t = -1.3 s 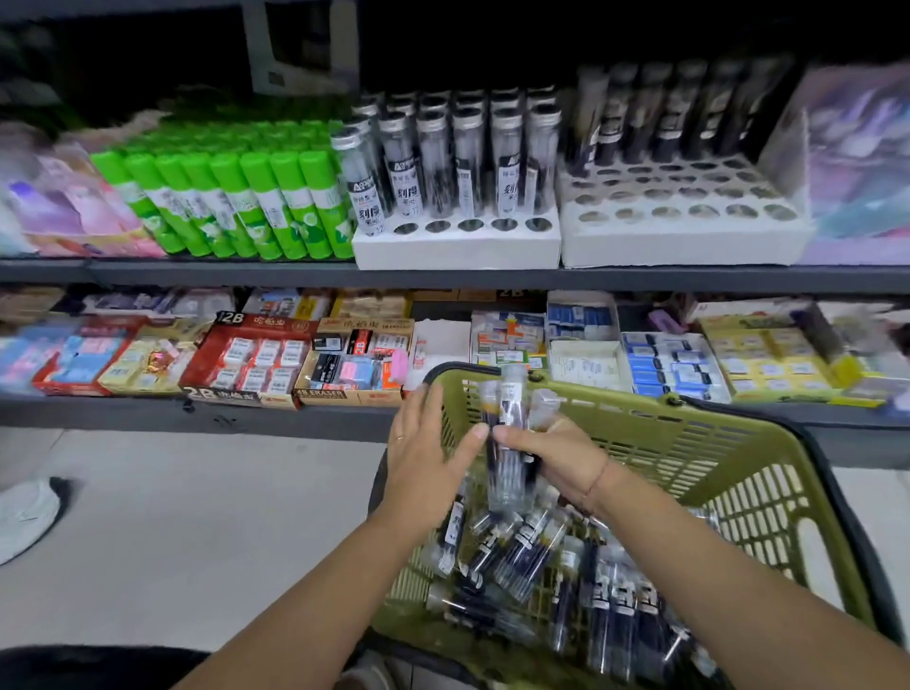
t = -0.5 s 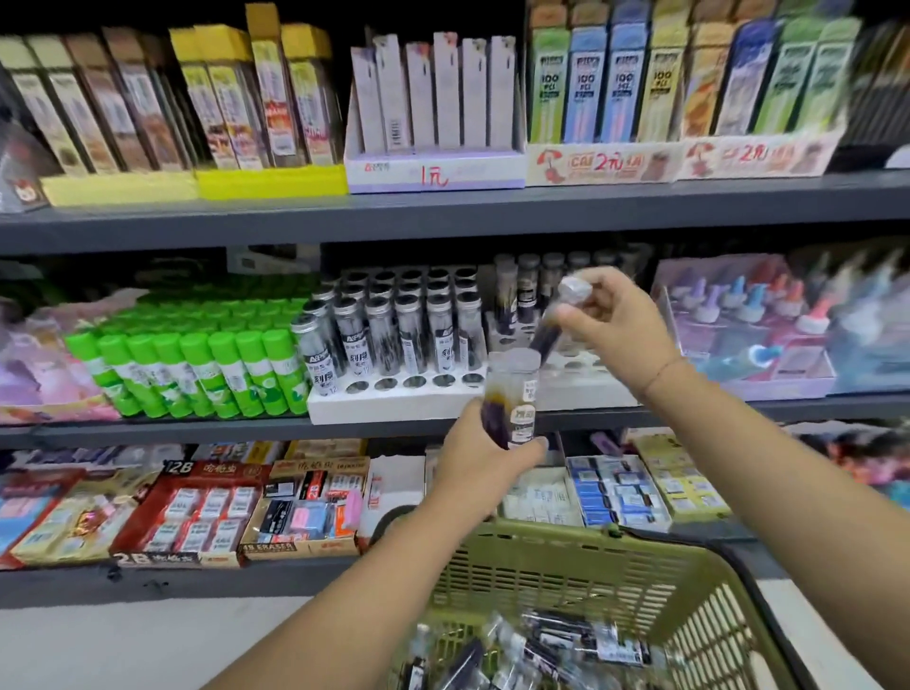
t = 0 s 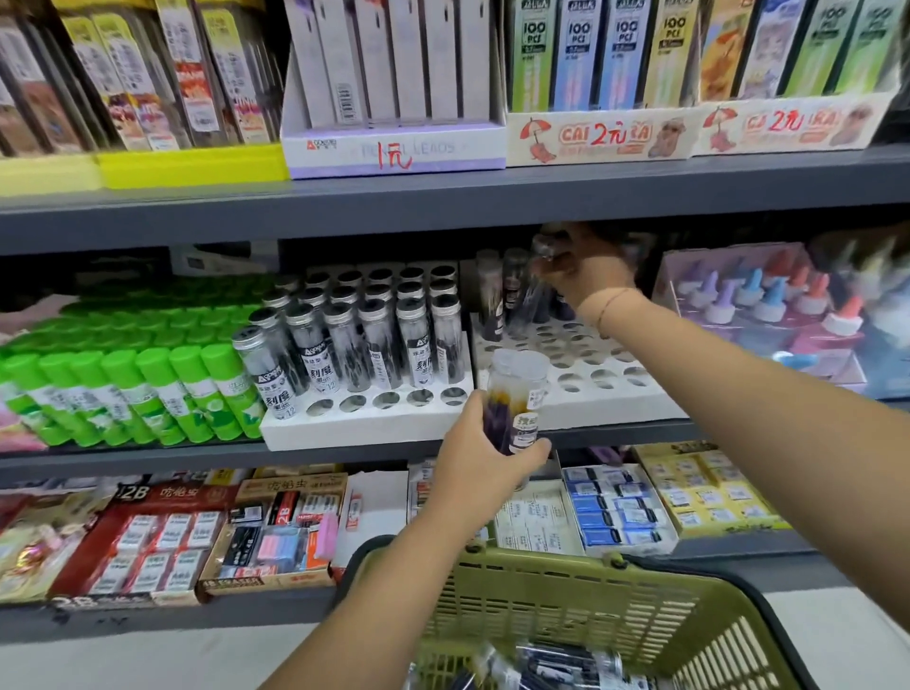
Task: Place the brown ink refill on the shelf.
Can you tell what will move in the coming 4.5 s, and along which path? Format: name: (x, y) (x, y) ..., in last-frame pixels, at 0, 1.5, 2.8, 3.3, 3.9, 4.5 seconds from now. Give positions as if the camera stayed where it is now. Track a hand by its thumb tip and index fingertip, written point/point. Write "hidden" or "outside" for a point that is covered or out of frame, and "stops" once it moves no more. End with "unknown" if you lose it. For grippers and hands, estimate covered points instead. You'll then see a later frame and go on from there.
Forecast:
brown ink refill tube: (535, 285) (520, 296) stops
brown ink refill tube: (529, 405) (546, 367) (549, 292) stops
brown ink refill tube: (499, 403) (504, 380) (521, 380) (515, 372) (615, 295) (586, 282)
left hand: (551, 438)/(522, 411) (551, 393)/(526, 386) (550, 389)/(530, 399) (549, 379)/(532, 391) (584, 428)/(562, 371) (585, 434)/(561, 373)
right hand: (533, 266)/(538, 235) (545, 349)/(536, 314) (547, 273)/(540, 246) (549, 290)/(551, 260) (624, 245)/(644, 227) (574, 268)/(583, 235)

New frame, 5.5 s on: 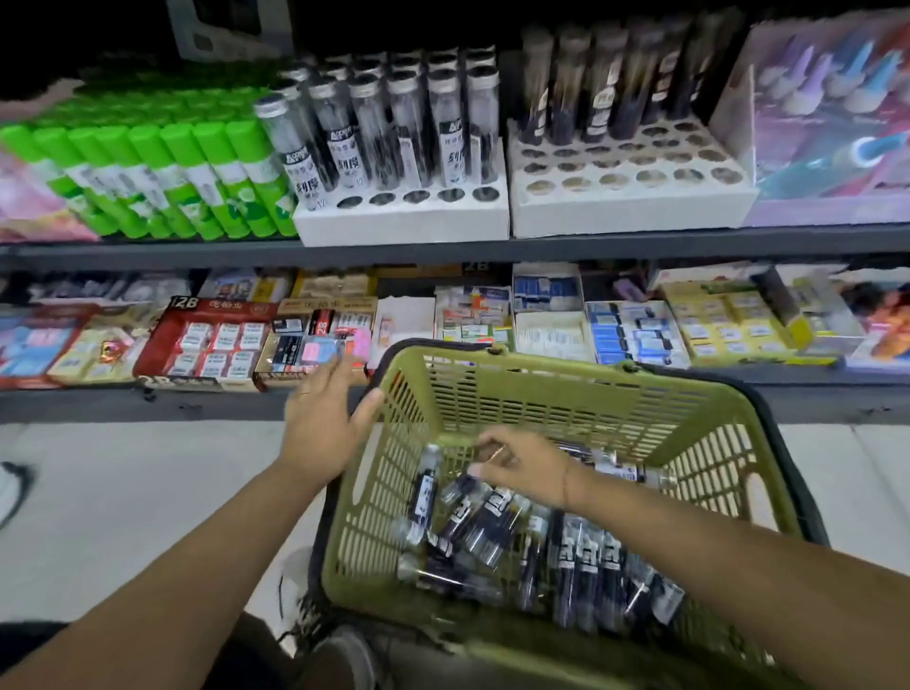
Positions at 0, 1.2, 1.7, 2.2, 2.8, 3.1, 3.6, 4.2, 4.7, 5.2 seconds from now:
brown ink refill tube: hidden (465, 430) (542, 250) (694, 83) (675, 80) (664, 98) stops
brown ink refill tube: hidden (463, 497) (492, 329) (564, 190) (569, 210) (567, 212) (614, 190) (714, 84) (705, 80) (705, 88)
left hand: (382, 387)/(352, 352) (395, 400)/(374, 380) (504, 326)/(517, 281) (599, 179)/(579, 186) (598, 198)/(588, 203) (599, 195)/(581, 205) (649, 177)/(635, 172) (641, 233)/(627, 173) stops
right hand: (468, 475)/(468, 450) (443, 490)/(440, 474) (512, 262)/(492, 260) (682, 54)/(700, 48) (685, 62)/outside (675, 74)/(687, 49) (635, 148)/(630, 106) (745, 20)/outside outside (743, 22)/(746, 3)

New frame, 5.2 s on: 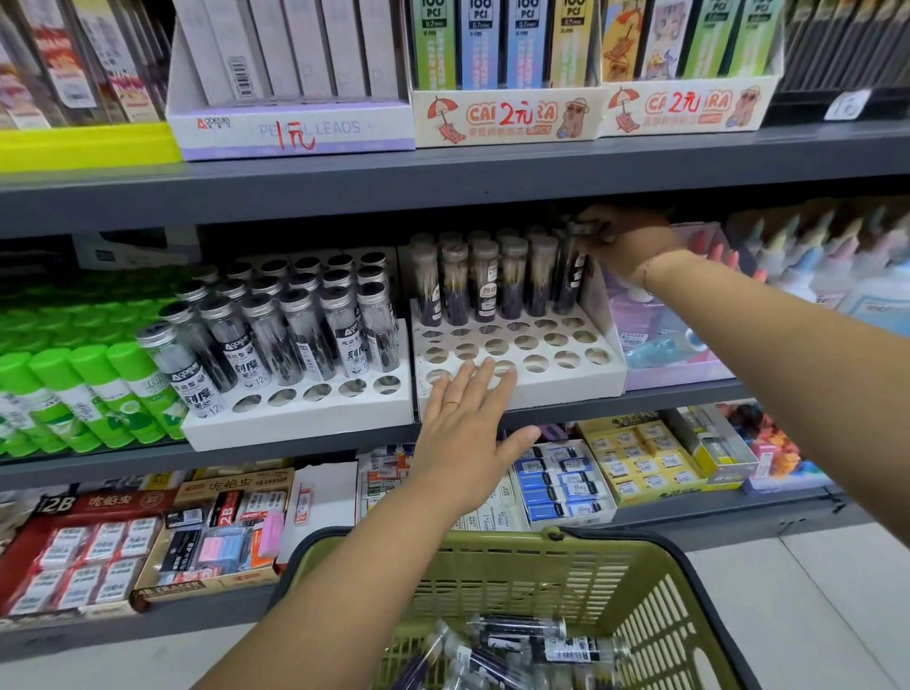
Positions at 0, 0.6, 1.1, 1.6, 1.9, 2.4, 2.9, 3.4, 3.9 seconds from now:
brown ink refill tube: hidden hidden hidden (455, 657) (467, 668) (428, 678) (426, 673) (369, 537) (466, 373)
brown ink refill tube: hidden hidden hidden hidden hidden outside outside (322, 569) (380, 434)
brown ink refill tube: hidden hidden hidden hidden hidden hidden hidden (349, 617) (392, 530)
left hand: (536, 423)/(513, 360) (451, 495)/(432, 426) (258, 646)/(250, 613) (254, 645)/(270, 618) (255, 643)/(271, 621) (253, 644)/(271, 624) (257, 643)/(269, 626) (304, 550)/(349, 521) (424, 453)/(419, 445)
right hand: (581, 238)/(581, 223) (518, 348)/(525, 328) outside/(475, 636) (434, 670)/outside (441, 684)/(466, 679) outside outside/(421, 677) (305, 563)/(312, 539) (449, 355)/(462, 383)

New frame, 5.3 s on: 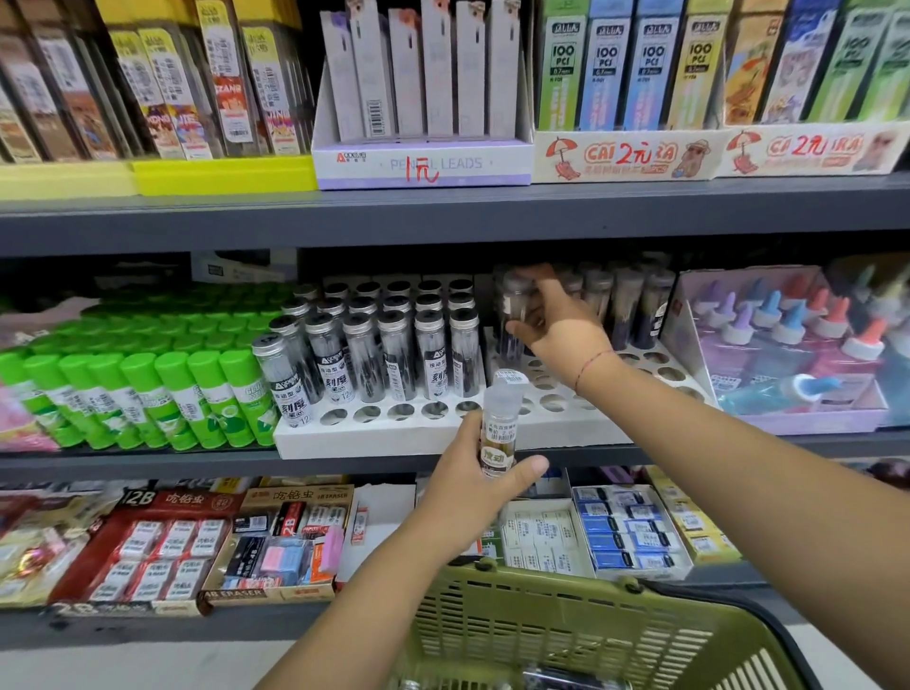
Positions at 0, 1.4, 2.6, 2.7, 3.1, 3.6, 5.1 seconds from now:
brown ink refill tube: (500, 424) (563, 312) (539, 322) stops
brown ink refill tube: (491, 477) (505, 405) (520, 400) (535, 389) (604, 304) (571, 318) (570, 330)
left hand: (547, 456)/(522, 423) (537, 410)/(507, 389) (552, 410)/(524, 402) (559, 412)/(529, 405) (590, 461)/(563, 389) (589, 467)/(564, 390) (527, 547)/(498, 463)
right hand: (510, 322)/(518, 275) (565, 285)/(588, 255) (521, 397)/(519, 359) (548, 368)/(551, 339) (620, 278)/(644, 251) (573, 296)/(573, 262) (598, 377)/(607, 342)

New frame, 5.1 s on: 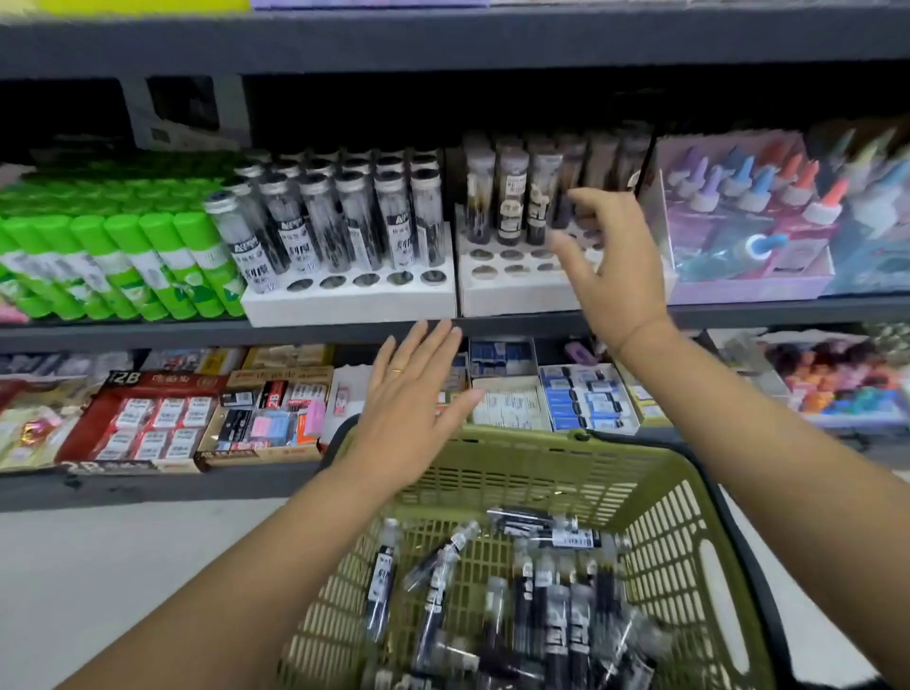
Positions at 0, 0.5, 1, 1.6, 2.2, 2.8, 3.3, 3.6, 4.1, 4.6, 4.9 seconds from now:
brown ink refill tube: hidden hidden hidden hidden (472, 524) (515, 344) (617, 184) (600, 177) (571, 197) stops
brown ink refill tube: hidden hidden hidden hidden (483, 576) (483, 326) (513, 291) (512, 288) (507, 293) (521, 286) (580, 241)
brown ink refill tube: hidden hidden hidden (450, 656) (441, 565) (452, 317) (491, 267) (490, 267) (484, 266) (488, 250) (498, 244)
left hand: (480, 387)/(460, 322) (315, 496)/(291, 480) (311, 495)/(305, 480) (311, 494)/(319, 489) (331, 477)/(295, 446) (506, 341)/(497, 323) (535, 299)/(512, 284) (529, 294)/(516, 276) (528, 296)/(514, 287) (543, 281)/(526, 272) (556, 272)/(543, 264)
right hand: (557, 233)/(570, 199) (465, 683)/(471, 634) (427, 581)/(467, 578) outside/(425, 611) (442, 595)/(447, 552) (513, 290)/(504, 287) (612, 172)/(641, 168) (604, 168)/(632, 123) (565, 171)/(573, 148) (535, 197)/(537, 155) (588, 208)/(592, 186)

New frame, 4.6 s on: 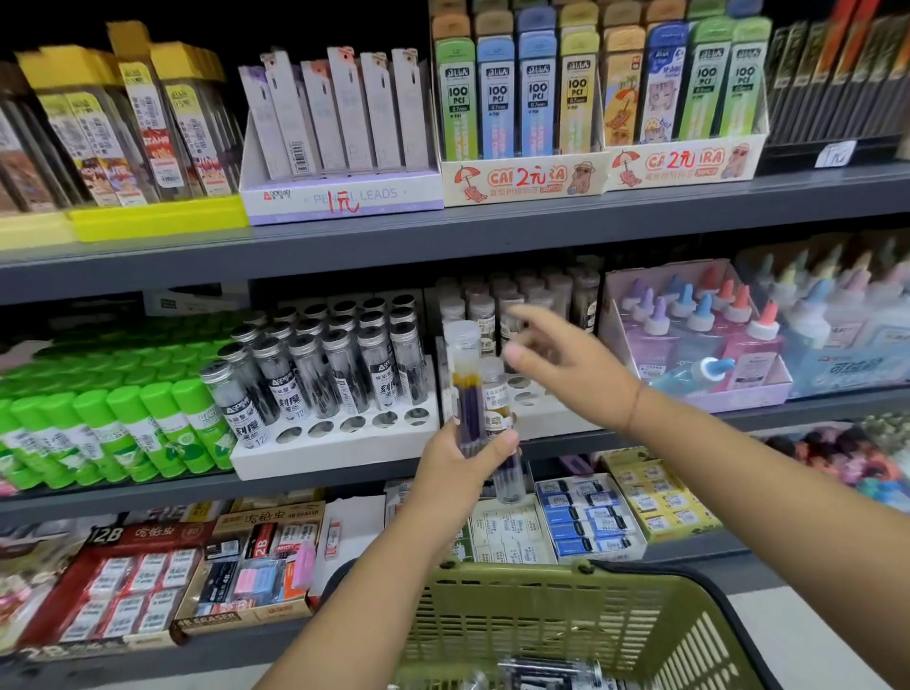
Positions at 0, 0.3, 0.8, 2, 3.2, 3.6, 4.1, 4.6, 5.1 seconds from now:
brown ink refill tube: (499, 424) (546, 381) (576, 317) hidden (568, 329) stops
brown ink refill tube: (466, 386) (476, 380) (468, 392) (543, 375) (595, 323) stops
left hand: (517, 423)/(502, 411) (528, 414)/(516, 404) (507, 420)/(504, 404) (576, 416)/(558, 405) (556, 458)/(534, 390) (482, 545)/(461, 473) (327, 660)/(295, 620) (324, 656)/(295, 620) (324, 658)/(311, 629)
right hand: (499, 351)/(498, 310) (549, 354)/(549, 334) (570, 301)/(582, 266) (551, 349)/(545, 304) (600, 304)/(594, 285) (561, 383)/(564, 361) outside outside outside

